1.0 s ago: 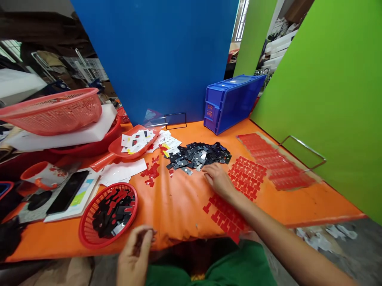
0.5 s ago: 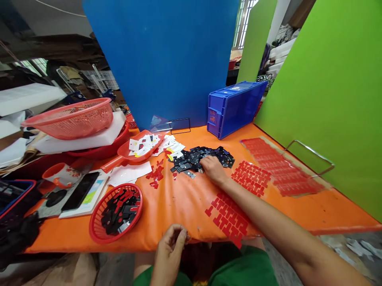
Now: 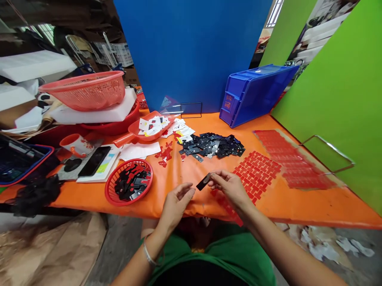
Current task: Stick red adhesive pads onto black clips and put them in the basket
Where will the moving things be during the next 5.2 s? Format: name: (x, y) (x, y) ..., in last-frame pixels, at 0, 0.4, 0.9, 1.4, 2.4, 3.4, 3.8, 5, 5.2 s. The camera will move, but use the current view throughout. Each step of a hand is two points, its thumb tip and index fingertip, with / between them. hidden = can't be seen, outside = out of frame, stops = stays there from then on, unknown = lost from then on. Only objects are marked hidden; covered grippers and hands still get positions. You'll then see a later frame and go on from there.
black rectangular clip: (204, 182) (201, 198) (208, 193) (205, 194) (220, 187) (218, 186) (221, 194) stops
small red adhesive pad: hidden hidden hidden hidden hidden (229, 200) (228, 199) (220, 196) (220, 196)
left hand: (195, 190)/(194, 185) (203, 202)/(201, 204) (211, 196)/(206, 196) (208, 194)/(204, 195) (222, 189)/(219, 190) (217, 188)/(219, 189) (218, 200)/(221, 195) stops
right hand: (211, 173)/(210, 175) (222, 198)/(220, 195) (257, 188)/(254, 189) (253, 191)/(250, 192) (231, 200)/(231, 202) (234, 200)/(234, 202) (230, 200)/(233, 201) (221, 197)/(224, 198) (221, 197)/(224, 198)

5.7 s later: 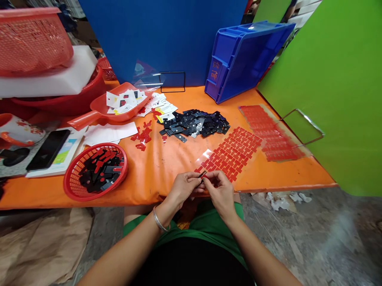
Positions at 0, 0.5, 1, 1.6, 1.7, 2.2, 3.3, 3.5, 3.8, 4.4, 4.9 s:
black rectangular clip: (202, 175) (202, 176) (203, 177) (205, 178) (202, 177) (130, 156) hidden hidden hidden hidden hidden
black rectangular clip: hidden hidden hidden hidden hidden hidden (193, 149) (215, 153) (223, 156) (222, 158) (188, 179)
small red adhesive pad: (204, 175) (204, 175) (203, 176) (206, 176) (203, 176) (130, 154) hidden hidden hidden hidden hidden
left hand: (204, 179)/(203, 177) (203, 178)/(204, 177) (204, 178)/(205, 178) (204, 179)/(204, 178) (204, 179)/(204, 178) (124, 158)/(131, 153) unknown
right hand: (204, 177)/(207, 178) (210, 174)/(209, 176) (207, 174)/(208, 175) (208, 171)/(207, 178) (206, 172)/(207, 179) (199, 178)/(200, 176) (197, 150)/(195, 152) (217, 157)/(215, 157) (226, 159)/(223, 159) (225, 163)/(224, 160) (221, 185)/(220, 186)

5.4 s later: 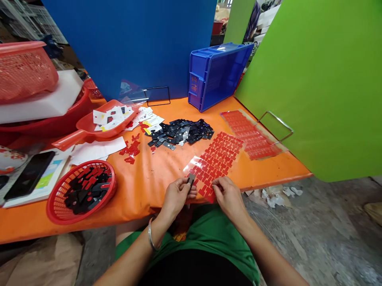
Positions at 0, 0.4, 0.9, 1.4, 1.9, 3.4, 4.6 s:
black rectangular clip: (190, 182) (195, 181) stops
small red adhesive pad: hidden hidden hidden (209, 193) (200, 183) (199, 182) (199, 180)
left hand: (191, 183)/(193, 182) (195, 182)/(198, 181) (197, 181)/(200, 180) (200, 181)/(198, 180) stops
right hand: (216, 185)/(213, 187) (211, 190)/(210, 192) (211, 192)/(209, 195) (214, 192)/(216, 195) (201, 183)/(205, 182) (201, 182)/(205, 181) (202, 177)/(204, 178)

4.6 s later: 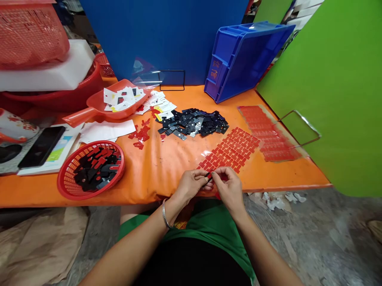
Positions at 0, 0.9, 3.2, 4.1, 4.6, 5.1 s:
black rectangular clip: hidden hidden (173, 158) (173, 163) (174, 160) (192, 160)
left hand: (211, 178)/(211, 175) (211, 177)/(212, 175) (170, 160)/(171, 159) (172, 163)/(173, 163) (173, 161)/(173, 161) (195, 161)/(192, 160)

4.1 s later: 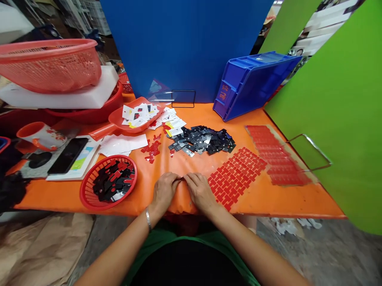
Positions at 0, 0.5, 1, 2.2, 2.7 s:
black rectangular clip: (181, 180) (182, 177) (200, 179) (204, 175) (204, 175)
left hand: (180, 179)/(181, 179) (181, 178)/(181, 178) (202, 181)/(200, 179) (204, 177)/(204, 175) (204, 177)/(205, 176)
right hand: (189, 184)/(183, 176) (215, 177)/(212, 173) (218, 182)/(216, 182) (216, 182)/(215, 183) (220, 180)/(221, 182)

